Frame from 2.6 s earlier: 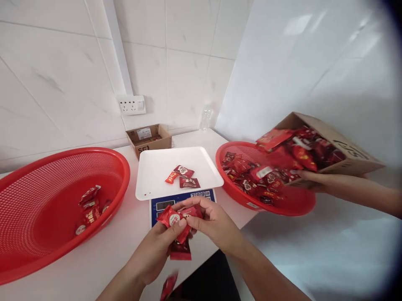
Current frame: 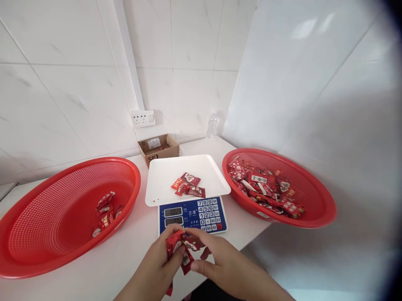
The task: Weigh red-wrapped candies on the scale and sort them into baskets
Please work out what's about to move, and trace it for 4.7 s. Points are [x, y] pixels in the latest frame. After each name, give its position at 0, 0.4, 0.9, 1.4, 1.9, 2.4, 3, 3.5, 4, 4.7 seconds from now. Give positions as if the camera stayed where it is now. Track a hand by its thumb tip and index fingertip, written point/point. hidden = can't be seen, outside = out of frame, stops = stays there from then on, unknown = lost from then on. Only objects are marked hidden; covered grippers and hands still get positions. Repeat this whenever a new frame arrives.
handful of red-wrapped candies: [178, 249] [184, 234] [161, 226] [163, 228] [189, 238] [196, 250] [195, 255] [208, 227] [216, 231] [205, 266]
left hand: [187, 242]/[188, 237] [192, 228]/[188, 216] [170, 213]/[167, 213] [171, 218]/[168, 216] [193, 239]/[192, 226] [197, 264]/[195, 234] [202, 263]/[198, 237] [175, 194]/[166, 183] [177, 212]/[176, 202] [197, 274]/[201, 273]
right hand: [192, 263]/[183, 231] [196, 231]/[190, 221] [209, 182]/[203, 175] [200, 187]/[187, 180] [189, 245]/[182, 217] [194, 246]/[190, 233] [191, 240]/[185, 241] [208, 216]/[202, 214] [215, 222]/[207, 221] [201, 273]/[194, 264]

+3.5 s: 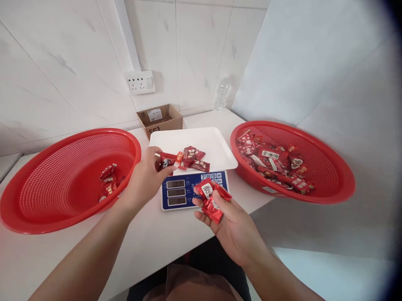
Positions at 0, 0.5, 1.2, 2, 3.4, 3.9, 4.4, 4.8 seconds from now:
handful of red-wrapped candies: [210, 199] [219, 204] [206, 233] [242, 164] hidden hidden hidden hidden
small pile of red-wrapped candies: [191, 159] [191, 159] [191, 159] [191, 159] [191, 159] [191, 159] [181, 159] [185, 157]
red plastic basket: hidden hidden hidden hidden [9, 179] [32, 181] [57, 175] [57, 175]
left hand: [175, 167]/[165, 155] [177, 184]/[177, 174] [197, 240]/[201, 239] [172, 179]/[167, 167] [102, 180]/[94, 163] [116, 177]/[111, 165] [177, 168]/[178, 156] [181, 161]/[186, 153]
right hand: [212, 189]/[205, 187] [219, 195]/[210, 194] [202, 239]/[194, 231] [231, 166]/[231, 152] unknown

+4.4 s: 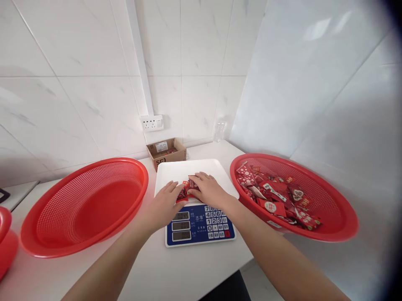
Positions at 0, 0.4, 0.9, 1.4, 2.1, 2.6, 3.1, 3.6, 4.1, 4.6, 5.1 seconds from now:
small pile of red-wrapped candies: [187, 190] [190, 188] [194, 186] [195, 190] [197, 189] [193, 178] [195, 181] [180, 186] [119, 183] [120, 189] [121, 195]
left hand: [183, 199]/[184, 187] [187, 192]/[192, 184] [189, 181]/[190, 171] [162, 174]/[161, 174] [199, 195]/[198, 187] [191, 176]/[189, 174] [200, 175]/[202, 174] [181, 168]/[187, 175] [125, 175]/[124, 179] unknown
right hand: [189, 190]/[188, 179] [192, 189]/[188, 184] [204, 162]/[201, 173] [195, 167]/[193, 177] [199, 194]/[194, 184] [200, 182]/[197, 178] [199, 179]/[195, 173] [183, 192]/[178, 180] [201, 199]/[195, 187] [220, 199]/[214, 188] [261, 203]/[253, 185]

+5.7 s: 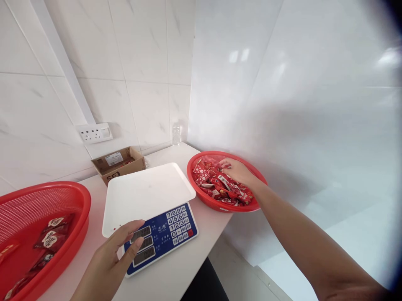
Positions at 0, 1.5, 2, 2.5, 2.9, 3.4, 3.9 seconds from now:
red candy packet with dark emblem: hidden [144, 210] [147, 200] [144, 202] [140, 199] stops
red candy with small round logo: hidden [157, 199] [166, 204] [158, 203] stops
left hand: [139, 238]/[141, 225] [144, 219]/[152, 207] [146, 205]/[150, 199] [144, 199]/[151, 199] [137, 209]/[139, 199] [144, 227]/[146, 212] [142, 233]/[144, 219]
right hand: [223, 170]/[218, 165] [156, 200]/[148, 190] [165, 192]/[158, 180] [163, 205]/[156, 205] [194, 177]/[188, 171] [222, 177]/[219, 167] unknown

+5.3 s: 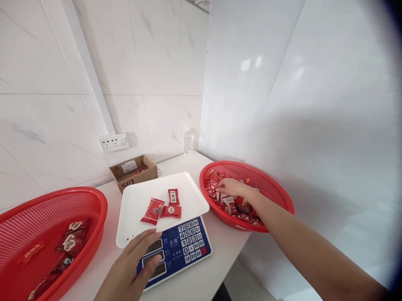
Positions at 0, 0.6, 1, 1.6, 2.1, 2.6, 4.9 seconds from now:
red polka-dot candy packet: [212, 189] [194, 193] [168, 241] [165, 215] [162, 212] [163, 213] [161, 218]
left hand: [155, 253]/[160, 235] [168, 234]/[167, 214] [165, 242]/[161, 226] [159, 224]/[160, 214] [164, 219]/[166, 207] [165, 220]/[169, 208] [160, 257]/[163, 243]
right hand: [216, 189]/[221, 193] [199, 184]/[199, 186] [170, 236]/[169, 229] [178, 212]/[170, 207] [179, 213]/[172, 212] [186, 206]/[178, 210] [227, 183]/[227, 186]

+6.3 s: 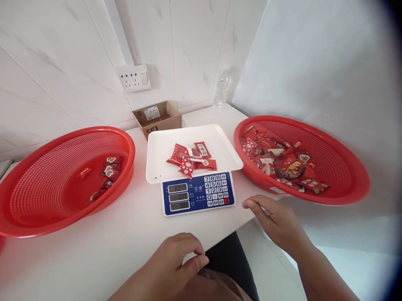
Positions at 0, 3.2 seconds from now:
right hand: [249, 200]/[246, 207] [234, 160]/[229, 164]

